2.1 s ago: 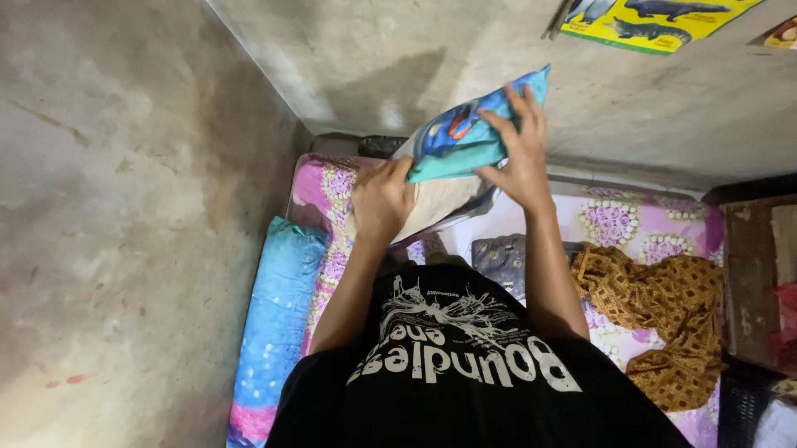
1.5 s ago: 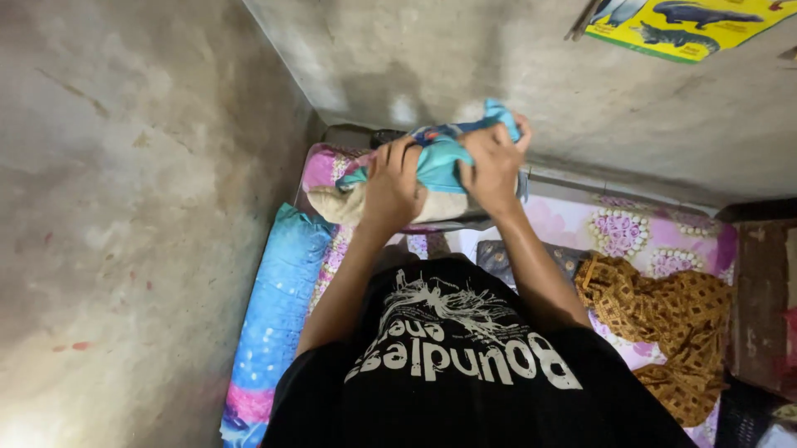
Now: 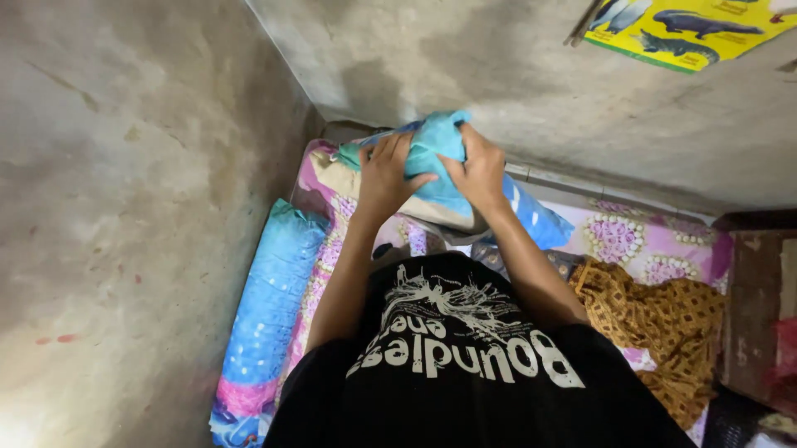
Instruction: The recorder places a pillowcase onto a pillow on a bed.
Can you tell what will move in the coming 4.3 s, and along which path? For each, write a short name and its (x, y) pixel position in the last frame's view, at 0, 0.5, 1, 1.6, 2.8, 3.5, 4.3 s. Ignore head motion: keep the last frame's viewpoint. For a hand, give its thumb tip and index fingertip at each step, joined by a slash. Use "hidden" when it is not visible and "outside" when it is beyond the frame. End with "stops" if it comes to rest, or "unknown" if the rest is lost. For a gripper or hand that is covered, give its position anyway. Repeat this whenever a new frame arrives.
beige pillow: (423, 209) (420, 222) (420, 227) (407, 224) (417, 220) (419, 226) (405, 226)
blue and pink pillowcase: (433, 156) (439, 172) (439, 179) (424, 181) (427, 162) (414, 175) (383, 185)
left hand: (436, 179)/(412, 136) (456, 172)/(431, 168) (442, 152)/(424, 160) (435, 149)/(418, 159) (431, 167)/(428, 152) (430, 174)/(427, 173) (419, 157)/(412, 162)
right hand: (438, 152)/(455, 130) (468, 149)/(455, 118) (447, 130)/(447, 123) (439, 159)/(453, 147) (432, 190)/(444, 139) (437, 163)/(441, 167) (414, 210)/(425, 173)

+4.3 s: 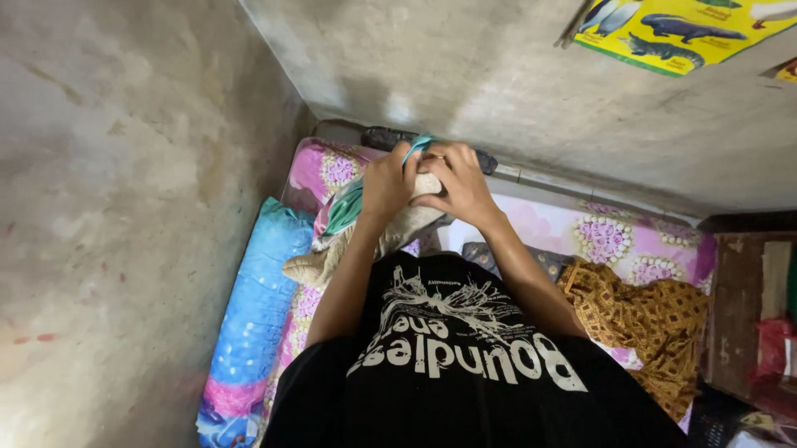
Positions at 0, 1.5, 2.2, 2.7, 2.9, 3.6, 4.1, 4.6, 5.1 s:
beige pillow: (401, 221) (428, 194) (461, 165) (485, 188) (472, 177) (494, 156) (473, 187) (486, 191) (451, 187)
blue and pink pillowcase: (380, 180) (420, 133) (421, 229) (357, 197) (372, 203) (374, 199) (323, 186) (337, 170) (305, 199)
left hand: (417, 154)/(409, 159) (414, 142)/(395, 114) (438, 175)/(428, 156) (470, 161)/(469, 139) (397, 153)/(380, 136) (397, 133)/(398, 134) (439, 152)/(429, 153) (370, 156)/(363, 154) (403, 153)/(394, 157)
right hand: (411, 206)/(423, 169) (438, 179)/(438, 173) (478, 157)/(494, 131) (459, 158)/(470, 142) (459, 148)/(492, 141) (551, 115)/(582, 110) (435, 187)/(447, 149) (445, 172)/(473, 162) (424, 197)/(427, 165)

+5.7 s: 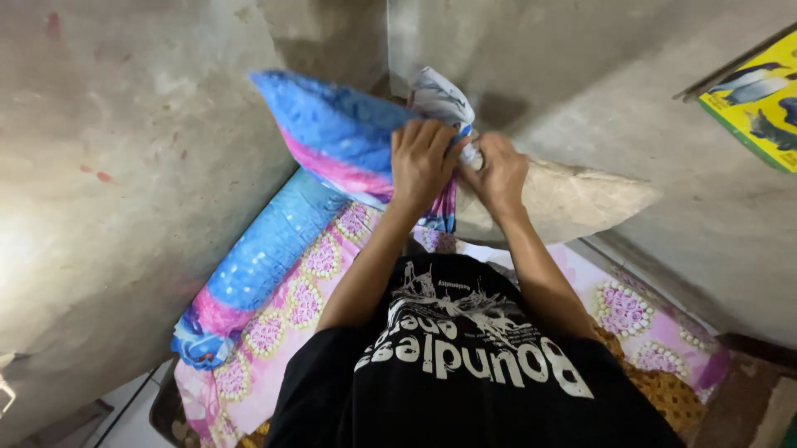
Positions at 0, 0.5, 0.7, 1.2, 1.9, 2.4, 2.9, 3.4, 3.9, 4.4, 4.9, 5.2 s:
beige pillow: (517, 193) (541, 211) (543, 216) (528, 218) (503, 225) (508, 227) (502, 233) (469, 195) (443, 202) (462, 205) (468, 175) (478, 181)
blue and pink pillowcase: (355, 137) (387, 111) (389, 109) (393, 88) (390, 122) (392, 112) (427, 103) (378, 123) (368, 112) (403, 103) (383, 113) (396, 121)
left hand: (466, 139)/(454, 131) (465, 176)/(443, 145) (454, 160)/(445, 136) (420, 109)/(425, 101) (464, 153)/(464, 139) (438, 138)/(438, 128) (426, 94)/(427, 87) (439, 121)/(442, 111) (437, 128)/(439, 119) (430, 96)/(434, 93) (417, 101)/(404, 71) (466, 144)/(461, 127)
right hand: (456, 167)/(475, 151) (468, 151)/(503, 152) (470, 159)/(504, 157) (497, 173)/(519, 170) (459, 180)/(482, 158) (449, 166)/(465, 168) (453, 188)/(466, 195) (447, 179)/(482, 151) (443, 157)/(458, 157) (438, 169)/(453, 177) (507, 177)/(523, 199) (516, 176)/(527, 195)

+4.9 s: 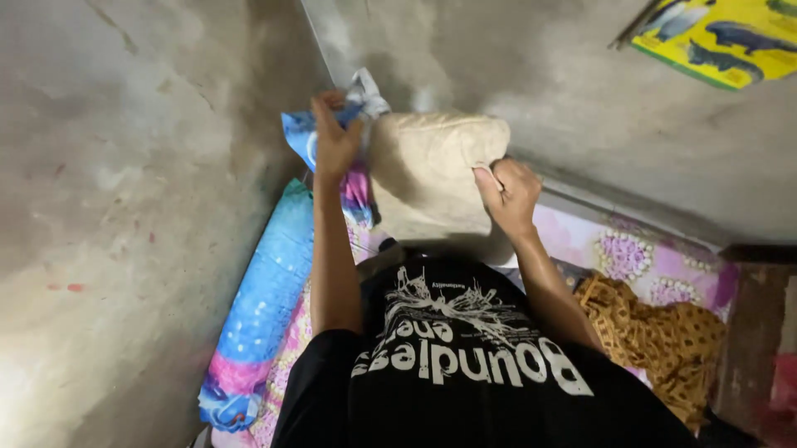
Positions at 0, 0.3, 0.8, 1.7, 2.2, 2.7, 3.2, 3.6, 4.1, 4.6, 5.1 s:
beige pillow: (436, 174) (447, 177) (461, 171) (477, 193) (495, 197) (437, 190) (468, 229) (480, 218) (524, 226) (542, 230) (462, 216)
blue and pink pillowcase: (334, 139) (347, 145) (346, 164) (425, 118) (433, 137) (409, 144) (426, 149) (428, 136) (423, 158) (435, 180) (424, 185)
left hand: (363, 117)/(340, 92) (424, 145)/(413, 131) (446, 163)/(447, 154) (426, 136)/(413, 85) (443, 139)/(430, 118) (464, 149)/(460, 129) (452, 152)/(444, 140) (417, 135)/(406, 125) (401, 161)/(388, 147) (453, 184)/(441, 165) (445, 194)/(426, 177)
right hand: (474, 165)/(496, 180) (482, 161)/(499, 174) (439, 176)/(452, 137) (486, 192)/(520, 187) (523, 198)/(555, 190) (447, 204)/(474, 162) (438, 198)/(460, 188) (478, 196)/(504, 210) (540, 201)/(562, 222) (569, 191)/(598, 220) (452, 287)/(457, 280)

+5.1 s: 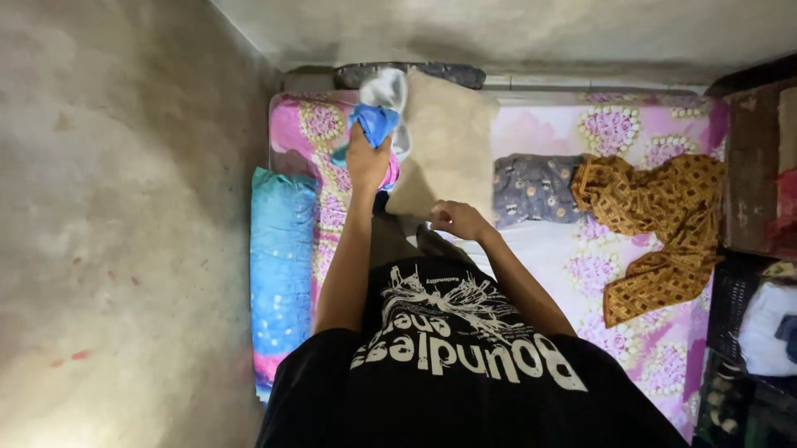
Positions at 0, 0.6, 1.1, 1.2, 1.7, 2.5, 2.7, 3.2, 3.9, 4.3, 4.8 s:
blue and pink pillowcase: (376, 124) (426, 153) (425, 178) (426, 176) (413, 171) (373, 173) stops
bolster in blue cover: (281, 276) (281, 276) (281, 276) (281, 276) (281, 276) (281, 276) (281, 276) (281, 276) (273, 334) (271, 337) (252, 285)
left hand: (389, 135)/(363, 123) (442, 181)/(423, 143) (421, 194)/(405, 174) (422, 194)/(405, 173) (398, 204)/(381, 182) (283, 229)/(266, 210) (247, 239)/(229, 224) (246, 250)/(231, 246) (235, 241)/(230, 241) (235, 245)/(236, 244) (200, 237)/(197, 238)
right hand: (432, 226)/(436, 217) (448, 180)/(458, 148) (449, 205)/(454, 187) (445, 203)/(447, 188) (421, 205)/(420, 194) (306, 222)/(305, 215) (273, 232)/(268, 224) (265, 245)/(269, 240) (272, 252)/(268, 245) (281, 254)/(279, 249) (223, 210)/(220, 181)

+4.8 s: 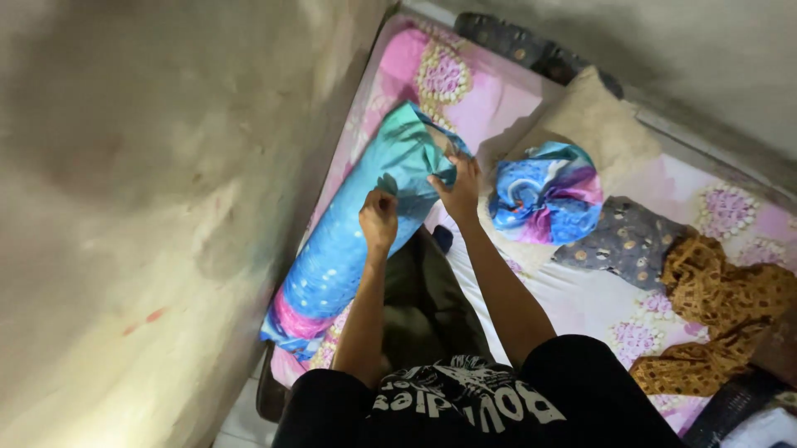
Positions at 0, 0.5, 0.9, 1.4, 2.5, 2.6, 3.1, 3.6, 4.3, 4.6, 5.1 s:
bolster in blue cover: (361, 224) (442, 148) (561, 109) (592, 107) (600, 103) (604, 105) (601, 103) (601, 122) (569, 149) (581, 154) (600, 173)
left hand: (393, 198)/(390, 199) (448, 205)/(442, 205) (504, 239)/(496, 233) (547, 219)/(537, 217) (628, 187)/(593, 150) (622, 188)/(592, 150) (577, 158)/(560, 133) (596, 125)/(584, 95) (508, 142)/(510, 122) (533, 191)/(529, 156) (714, 265)/(721, 246)
right hand: (428, 176)/(450, 147) (522, 187)/(559, 172) (615, 284)/(669, 299) (682, 291)/(740, 294) (724, 222)/(747, 182) (697, 222)/outside (635, 224)/(740, 151) (634, 228)/(710, 180) (738, 318)/(766, 320) (763, 300)/outside (743, 294)/(774, 287)

